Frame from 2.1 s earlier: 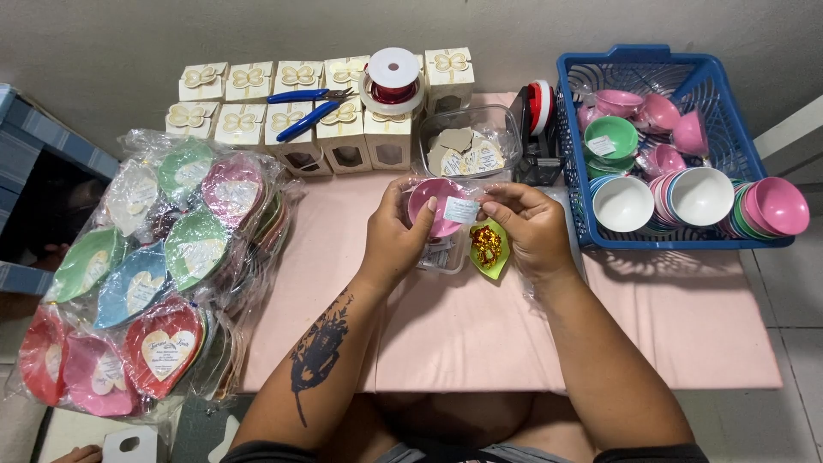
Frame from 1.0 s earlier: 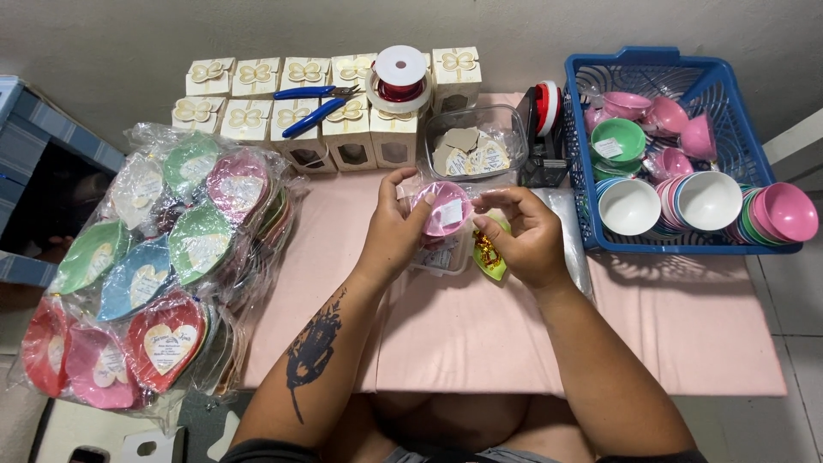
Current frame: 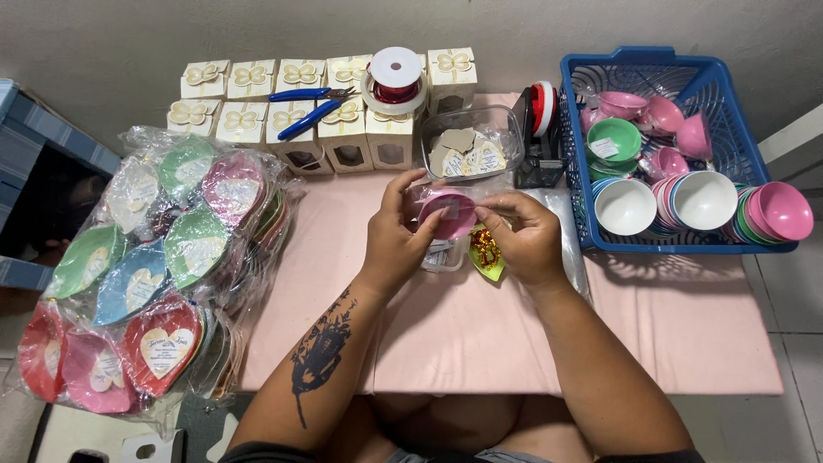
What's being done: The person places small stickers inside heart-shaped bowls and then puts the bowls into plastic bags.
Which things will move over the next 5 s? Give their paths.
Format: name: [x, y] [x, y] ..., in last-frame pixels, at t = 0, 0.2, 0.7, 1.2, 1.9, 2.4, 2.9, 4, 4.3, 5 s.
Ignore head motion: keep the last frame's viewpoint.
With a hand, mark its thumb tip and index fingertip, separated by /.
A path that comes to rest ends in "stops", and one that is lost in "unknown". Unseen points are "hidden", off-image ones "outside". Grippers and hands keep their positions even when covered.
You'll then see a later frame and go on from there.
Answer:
small pink bowl in clear plastic bag: [447, 215] [446, 214] [445, 222] [443, 224] [426, 211] [417, 209] [431, 216] [438, 224] [446, 228] [432, 216]
small white printed sticker: [446, 211] [444, 210] [444, 221] [442, 227] hidden hidden [431, 220] [438, 227] [446, 231] [429, 226]
left hand: [440, 212]/[420, 171] [449, 213]/[418, 166] [463, 233]/[454, 183] [461, 236]/[455, 199] [447, 213]/[432, 186] [439, 208]/[421, 180] [460, 222]/[438, 185] [463, 236]/[454, 198] [465, 246]/[463, 200] [463, 227]/[438, 185]
right hand: [482, 209]/[485, 202] [484, 206]/[484, 201] [484, 208]/[479, 207] [490, 211]/[480, 218] [496, 206]/[507, 179] [452, 238]/[439, 202] [459, 234]/[450, 201] [478, 225]/[475, 198] [479, 212]/[479, 216] [459, 235]/[459, 210]

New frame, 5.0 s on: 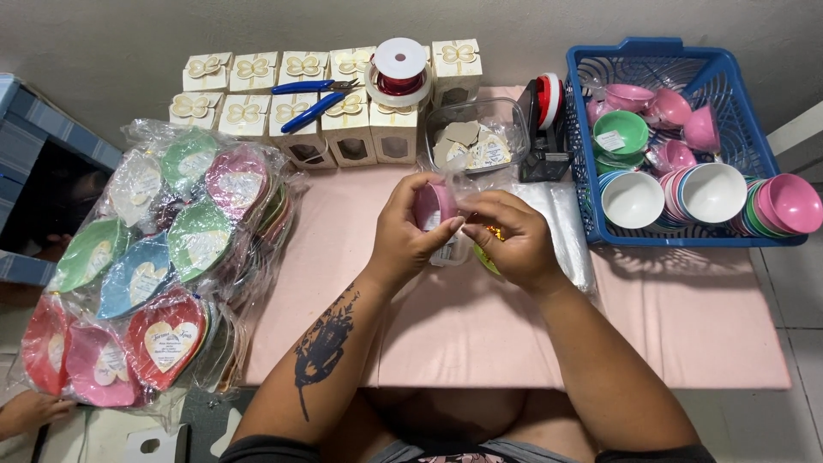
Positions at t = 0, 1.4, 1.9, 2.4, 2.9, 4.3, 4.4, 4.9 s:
small pink bowl in clear plastic bag: [435, 210] [444, 224] [448, 227] [441, 225] [436, 224] [437, 220] [438, 223] [445, 230]
left hand: [466, 221]/[441, 178] [464, 236]/[466, 202] [464, 239]/[469, 206] [450, 232]/[454, 205] [445, 232]/[449, 203] [449, 226]/[446, 217] [449, 226]/[447, 217] [453, 229]/[460, 219]
right hand: [462, 228]/[462, 203] [471, 226]/[479, 215] [466, 224]/[474, 213] [465, 221]/[465, 216] [456, 245]/[457, 192] [456, 225]/[456, 221] [458, 223]/[458, 219] [475, 225]/[470, 220]

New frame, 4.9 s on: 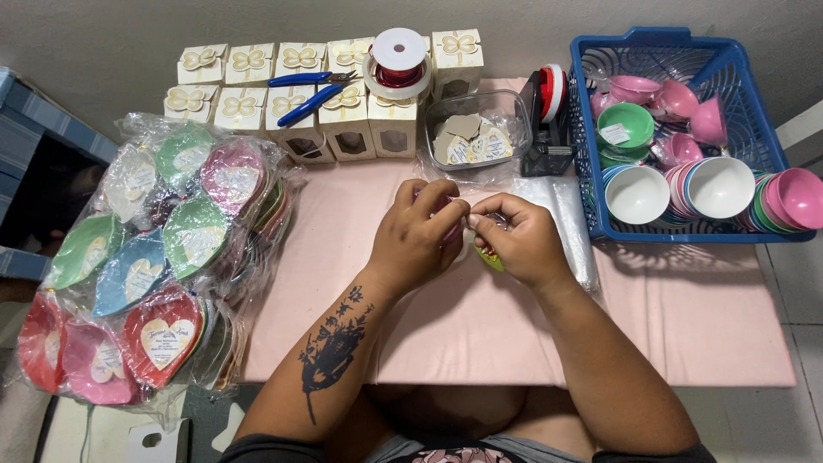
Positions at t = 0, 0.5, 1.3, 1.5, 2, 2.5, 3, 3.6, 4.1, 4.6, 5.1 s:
small pink bowl in clear plastic bag: [446, 225] [434, 219] [442, 230] [443, 228] [445, 223] [435, 206] [445, 216] [432, 222] [448, 217] [442, 222] [440, 222]
left hand: [454, 225]/[462, 214] [448, 224]/[448, 210] [454, 242]/[457, 223] [455, 236]/[457, 213] [462, 227]/[468, 189] [459, 224]/[455, 203] [451, 216]/[463, 198] [448, 218]/[448, 213] [460, 227]/[465, 190] [462, 232]/[463, 199] [457, 222]/[453, 209]
right hand: [477, 220]/[472, 216] [466, 237]/[449, 226] [460, 232]/[457, 230] [463, 224]/[460, 213] [474, 209]/[469, 207] [466, 217]/[460, 214] [470, 220]/[462, 219] [457, 224]/[455, 219] [481, 207]/[472, 204] [470, 214]/[462, 214] [467, 216]/[462, 211]

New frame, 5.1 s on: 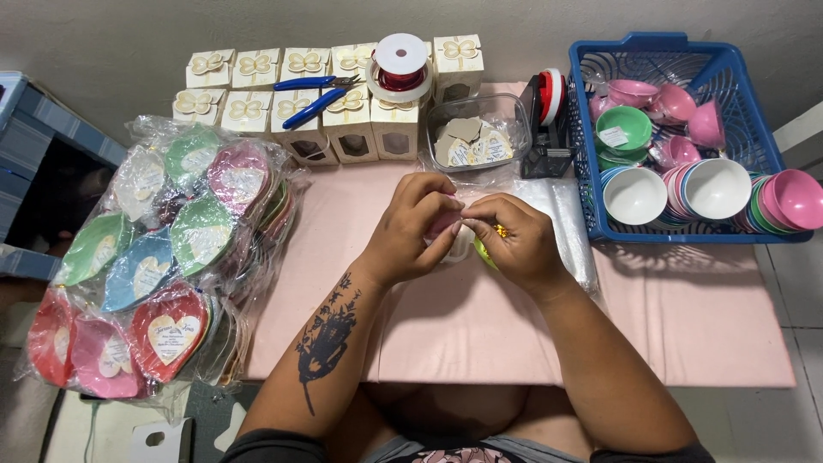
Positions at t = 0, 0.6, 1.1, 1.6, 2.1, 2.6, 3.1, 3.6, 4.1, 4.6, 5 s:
small pink bowl in clear plastic bag: [442, 223] [442, 214] [441, 218] [444, 208] [440, 195] [438, 191] [431, 190] [434, 193] [462, 211] [445, 231] [446, 245]
left hand: [459, 223]/[455, 210] [459, 217]/[456, 217] [459, 215]/[457, 206] [461, 212]/[465, 196] [460, 206]/[462, 208] [463, 203]/[462, 207] [455, 200]/[454, 205] [462, 204]/[460, 209] [458, 216]/[447, 215] [466, 245]/[451, 211] [466, 235]/[464, 221]
right hand: [469, 217]/[464, 212] [469, 214]/[468, 209] [473, 214]/[468, 212] [472, 214]/[467, 217] [463, 215]/[461, 218] [485, 202]/[475, 202] [483, 222]/[497, 192] [462, 213]/[466, 205] [486, 199]/[487, 197] [465, 220]/[462, 217] [469, 218]/[465, 218]

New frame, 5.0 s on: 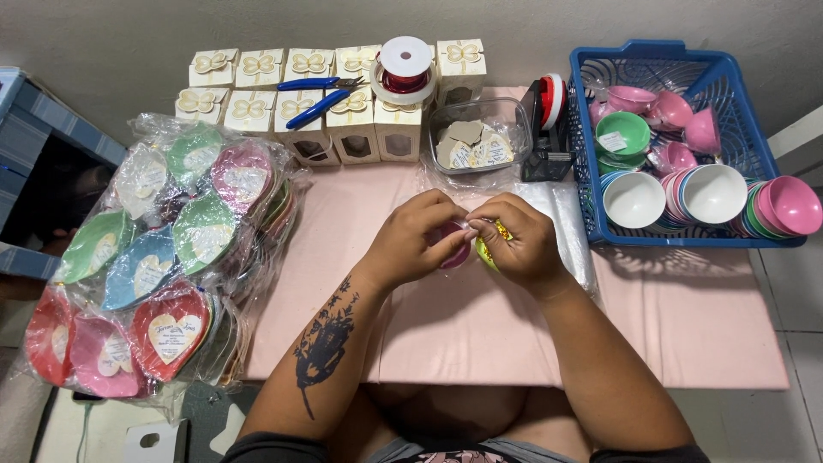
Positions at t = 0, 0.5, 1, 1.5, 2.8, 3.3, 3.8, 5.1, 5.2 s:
left hand: [468, 235]/[466, 222] [468, 236]/[462, 242] [474, 234]/[478, 241] [466, 228]/[462, 240] [476, 240]/[479, 244] [459, 218]/[461, 226] [440, 198]/[446, 212] [452, 210]/[453, 217] [452, 210]/[453, 217]
right hand: [472, 219]/[468, 218] [473, 216]/[467, 221] [480, 206]/[478, 219] [482, 201]/[477, 213] [478, 214]/[489, 249] [544, 175]/[536, 217] [486, 236]/[485, 230] stops

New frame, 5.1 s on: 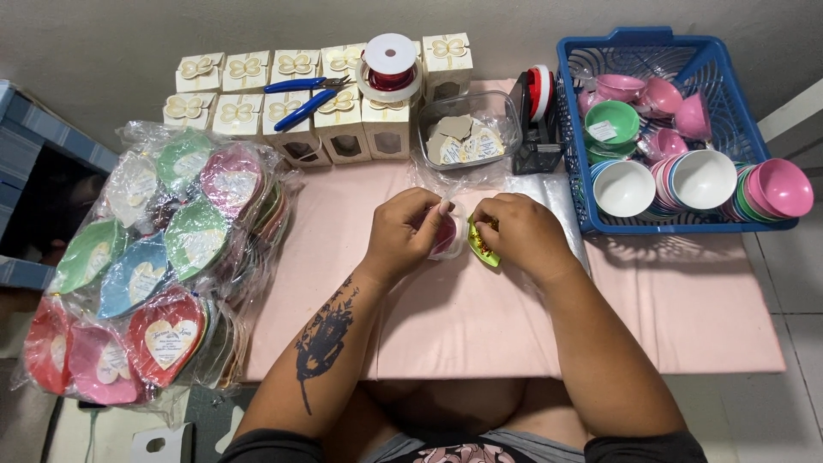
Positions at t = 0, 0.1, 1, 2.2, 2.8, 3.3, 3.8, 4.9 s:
gold twist tie: hidden [480, 224] [465, 217] [458, 220] [457, 218] [458, 214] stops
left hand: [446, 204]/[447, 211] [446, 205]/[447, 211] [457, 217]/[457, 226] [460, 220]/[451, 216] [458, 222]/[453, 214] [458, 218]/[457, 208] [453, 218]/[459, 206] [459, 213]/[461, 208]
right hand: [482, 226]/[480, 222] [481, 227]/[478, 221] [468, 211]/[463, 206] [462, 222]/[459, 213] [462, 224]/[460, 206] [464, 215]/[463, 203] [465, 209]/[465, 198] [467, 208]/[467, 201]

